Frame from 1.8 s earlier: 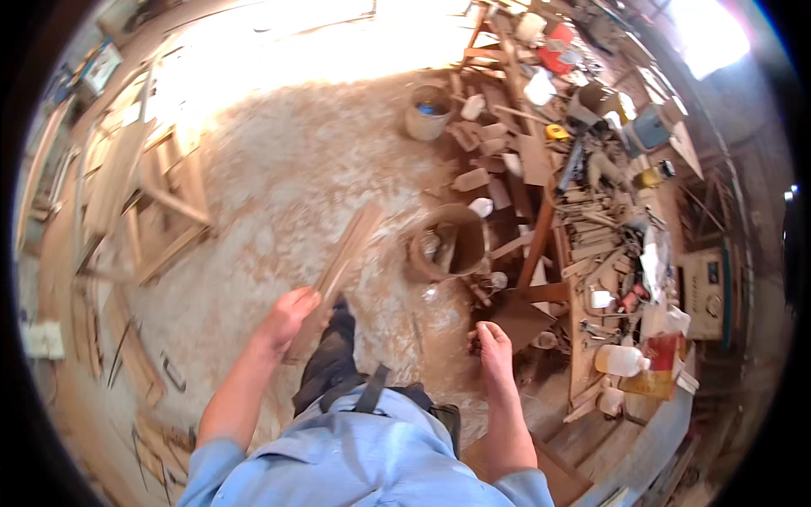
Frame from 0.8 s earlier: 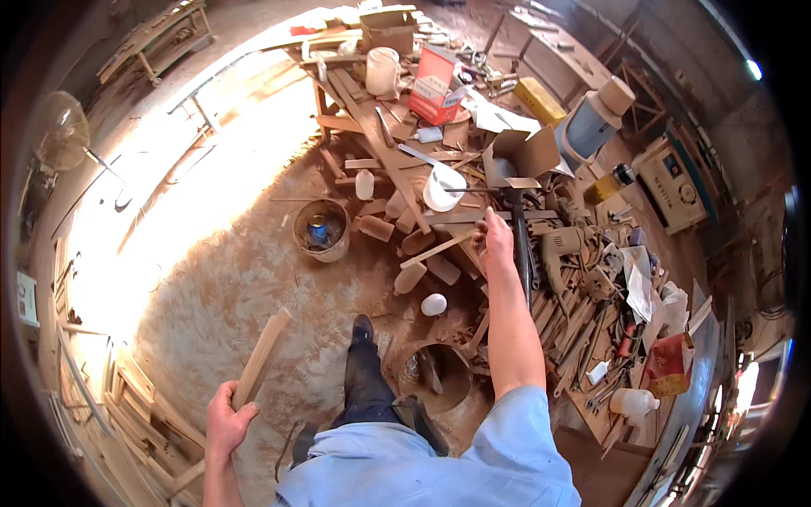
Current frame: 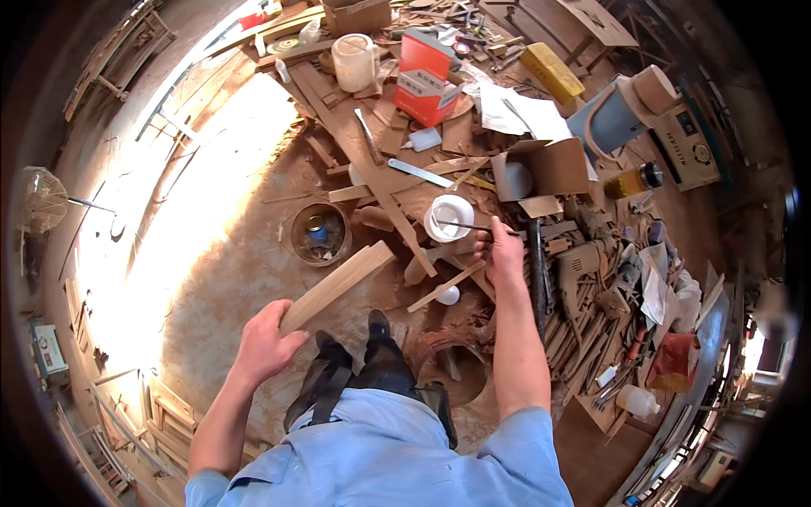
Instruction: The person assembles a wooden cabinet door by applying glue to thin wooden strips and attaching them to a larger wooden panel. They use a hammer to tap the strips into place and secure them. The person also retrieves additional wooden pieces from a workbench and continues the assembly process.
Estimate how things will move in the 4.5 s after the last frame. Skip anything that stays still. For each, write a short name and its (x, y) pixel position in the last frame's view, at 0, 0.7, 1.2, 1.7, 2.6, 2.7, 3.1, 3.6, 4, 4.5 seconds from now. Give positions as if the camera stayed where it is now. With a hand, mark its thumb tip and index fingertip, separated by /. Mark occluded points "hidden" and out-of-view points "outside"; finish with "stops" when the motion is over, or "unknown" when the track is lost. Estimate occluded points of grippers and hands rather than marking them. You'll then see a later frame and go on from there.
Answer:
short wooden strip: (329, 290) (329, 269) (316, 274) (306, 275) (309, 313) (304, 313) (202, 249) (196, 259) (187, 262) (189, 259)
glue brush with dark handle: (475, 228) (466, 248) (449, 258) (445, 251) (418, 261) (415, 260) (331, 319) (307, 330) (312, 336) (295, 344)
left hand: (303, 337)/(292, 311) (292, 309)/(285, 278) (287, 314)/(277, 283) (282, 319)/(277, 290) (284, 334)/(304, 327) (279, 332)/(299, 326) (190, 231)/(200, 228) (189, 248)/(199, 249) (170, 253)/(184, 243) (190, 240)/(195, 242)
right hand: (495, 217)/(489, 227) (502, 255)/(494, 249) (481, 264)/(476, 259) (493, 262)/(484, 254) (447, 272)/(441, 266) (447, 271)/(441, 263) (406, 318)/(397, 312) (357, 326)/(353, 320) (374, 336)/(367, 330) (344, 351)/(335, 345)

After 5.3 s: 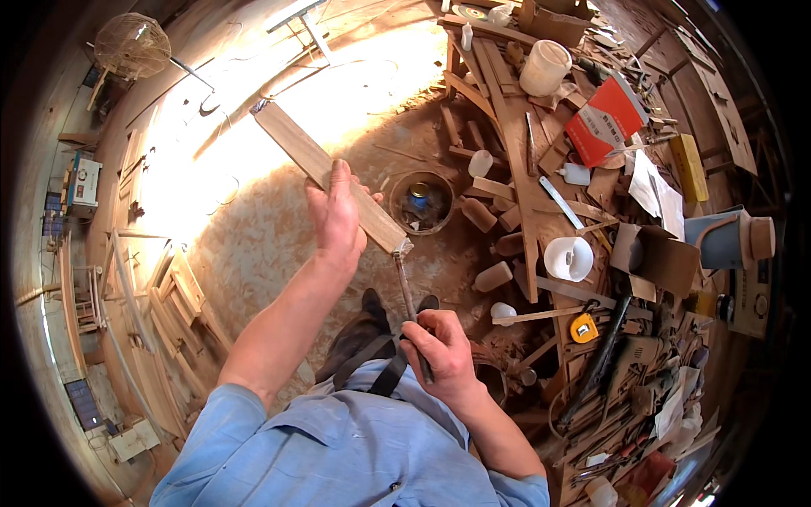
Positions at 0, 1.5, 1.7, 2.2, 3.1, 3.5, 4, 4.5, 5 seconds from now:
short wooden strip: (329, 175) (192, 331) (182, 393) (153, 377) (143, 372) (141, 387) (169, 365) (206, 346) (235, 367)
glue brush with dark handle: (411, 311) hidden hidden hidden hidden hidden hidden (596, 275) (596, 275)
left hand: (341, 161)/(335, 167) (212, 356)/(197, 346) (202, 404)/(184, 399) (181, 411)/(171, 410) (156, 395)/(150, 389) (161, 403)/(160, 391) (174, 386)/(169, 372) (200, 367)/(200, 358) (226, 391)/(223, 380)
right hand: (408, 342)/(409, 326) (235, 349)/(234, 326) (185, 402)/(180, 388) (148, 375)/(150, 373) (137, 363)/(142, 365) (137, 401)/(136, 386) (283, 394)/(296, 387) (523, 418)/(545, 419) (573, 375)/(582, 376)

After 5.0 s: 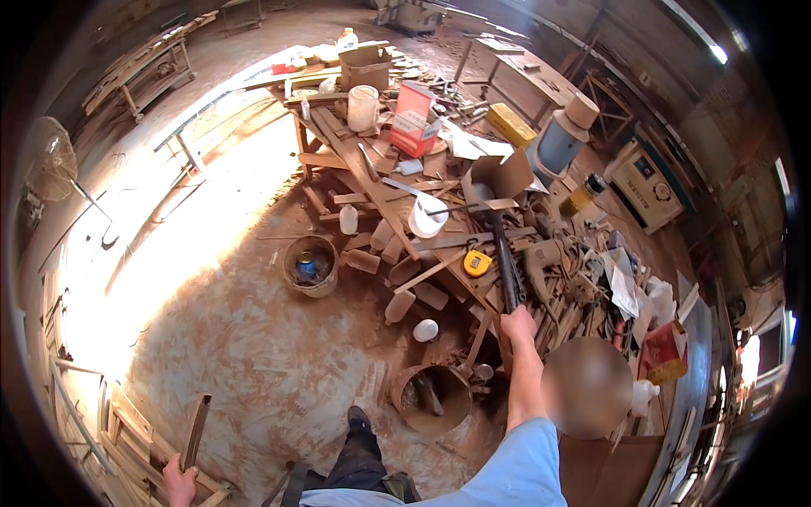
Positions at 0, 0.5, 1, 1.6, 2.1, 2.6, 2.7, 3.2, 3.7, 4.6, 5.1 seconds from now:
short wooden strip: (191, 444) (204, 465) (175, 496) (124, 501) hidden hidden hidden hidden hidden hidden hidden
black claw hammer: (506, 260) (533, 278) (316, 485) outside hidden hidden hidden hidden hidden hidden hidden
left hand: (191, 471)/(185, 461) (210, 488)/(202, 476) outside outside unknown
right hand: (504, 316)/(514, 313) (516, 326)/(516, 337) (312, 456)/(300, 468) unknown

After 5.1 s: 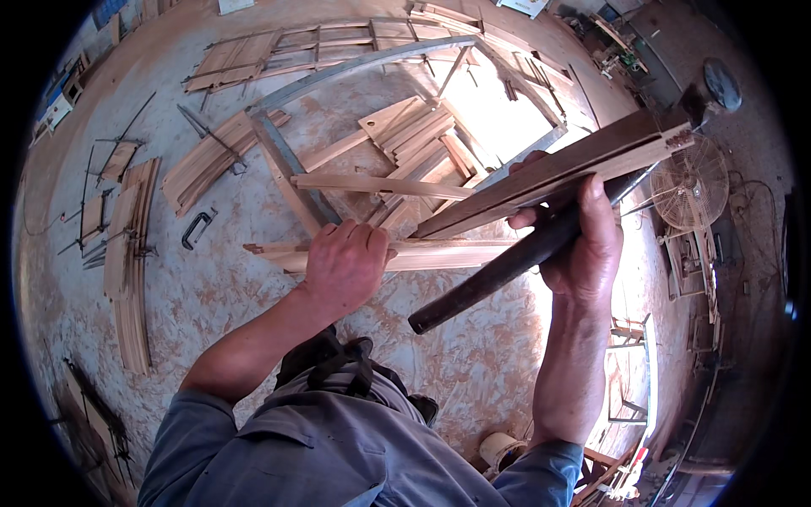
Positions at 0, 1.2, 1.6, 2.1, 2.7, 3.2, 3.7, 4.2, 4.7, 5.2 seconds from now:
short wooden strip: (553, 175) (453, 202) (457, 197) (423, 224) (421, 240) (407, 227) (402, 229) stops
black claw hammer: (568, 222) (508, 207) (655, 234) (543, 252) (621, 359) (595, 340) (560, 345) (556, 350) (555, 353) (557, 343)
large wooden panel: (399, 256) (411, 245) (407, 241) (393, 229) (326, 209) (324, 209) (328, 215) stops
left hand: (386, 258)/(376, 244) (394, 242)/(404, 219) (387, 238)/(399, 214) (389, 249)/(399, 223) (415, 264)/(411, 235) (415, 252)/(409, 219) (417, 257)/(415, 224) stops
right hand: (596, 171)/(546, 154) (475, 215)/(474, 210) (619, 258)/(623, 242) (536, 296)/(562, 287) (530, 379)/(538, 375) (521, 351)/(530, 354) (527, 356)/(536, 361) (530, 360)/(540, 367) stops

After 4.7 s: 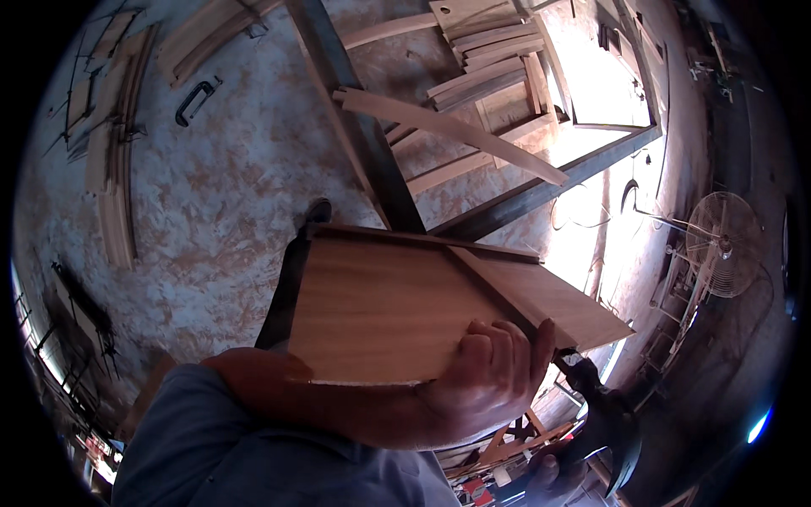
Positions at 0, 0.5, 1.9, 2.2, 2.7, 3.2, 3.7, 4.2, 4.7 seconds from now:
short wooden strip: (509, 299) (507, 294) (526, 319) (521, 308) (526, 306) (547, 264) (561, 236) (572, 236) (578, 241)
black claw hammer: (573, 450) (579, 448) (604, 411) (608, 349) (604, 356) (607, 308) (609, 285) stops
large wooden panel: (431, 307) (428, 302) (481, 311) (490, 315) (506, 320) (496, 279) (517, 274) (529, 277) (532, 281)
long curved wooden rail: (452, 127) (452, 127) (452, 127) (452, 127) (467, 131) (469, 136) (527, 141) (536, 141) (539, 141)
left hand: (517, 359)/(541, 314) (518, 358)/(534, 313) (493, 332)/(510, 305) (471, 323)/(478, 306) (447, 134)/(460, 101) (461, 162)/(458, 148) (525, 202)/(526, 158) (526, 199)/(540, 136) (525, 188)/(545, 129)
right hand: (554, 452)/(552, 446) (555, 458)/(551, 450) (570, 398)/(576, 397) (577, 330)/(592, 332) (577, 325)/(591, 329) (577, 291)/(598, 282) (584, 277)/(604, 268) (574, 280)/(600, 270) (577, 281)/(604, 274)

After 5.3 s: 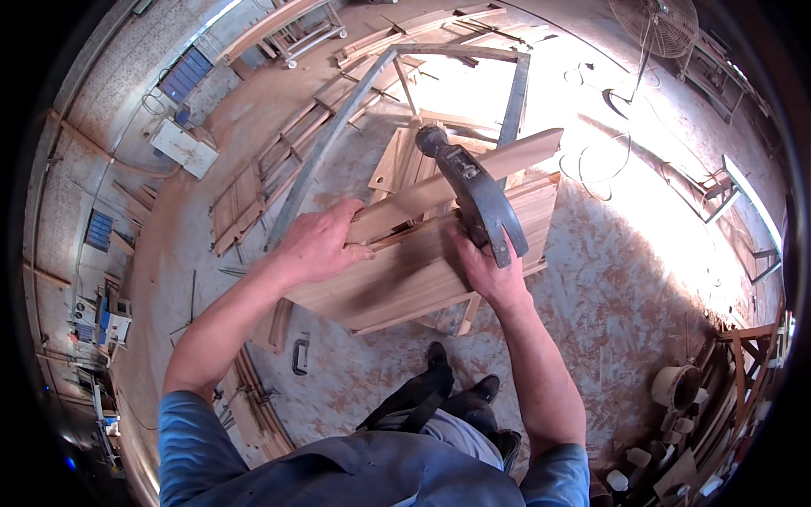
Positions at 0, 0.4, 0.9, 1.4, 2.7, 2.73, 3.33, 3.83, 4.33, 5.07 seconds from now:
black claw hammer: (474, 209) (486, 227) (483, 263) (492, 271) (514, 249) (514, 251) (516, 246) (534, 244) (613, 173) (610, 148)
large wooden panel: (414, 266) (421, 272) (449, 276) (446, 281) (446, 279) (448, 281) (451, 276) (456, 266) (481, 269) (464, 266)
long curved wooden rail: (403, 207) (409, 215) (441, 224) (434, 223) (448, 213) (449, 213) (458, 205) (463, 204) (456, 218) (439, 216)
left hand: (366, 253)/(354, 208) (367, 259)/(364, 207) (365, 270)/(367, 220) (362, 266)/(366, 219) (487, 220)/(472, 188) (490, 218)/(475, 188) (489, 214)/(470, 186) (496, 213)/(476, 187) (503, 218)/(485, 195) (496, 212)/(481, 188)
right hand: (452, 237)/(461, 214) (458, 258)/(466, 234) (464, 276)/(474, 251) (479, 283)/(491, 261) (488, 260)/(499, 239) (489, 260)/(499, 240) (491, 259)/(498, 238) (512, 254)/(517, 240) (628, 200)/(632, 209) (623, 183)/(630, 199)

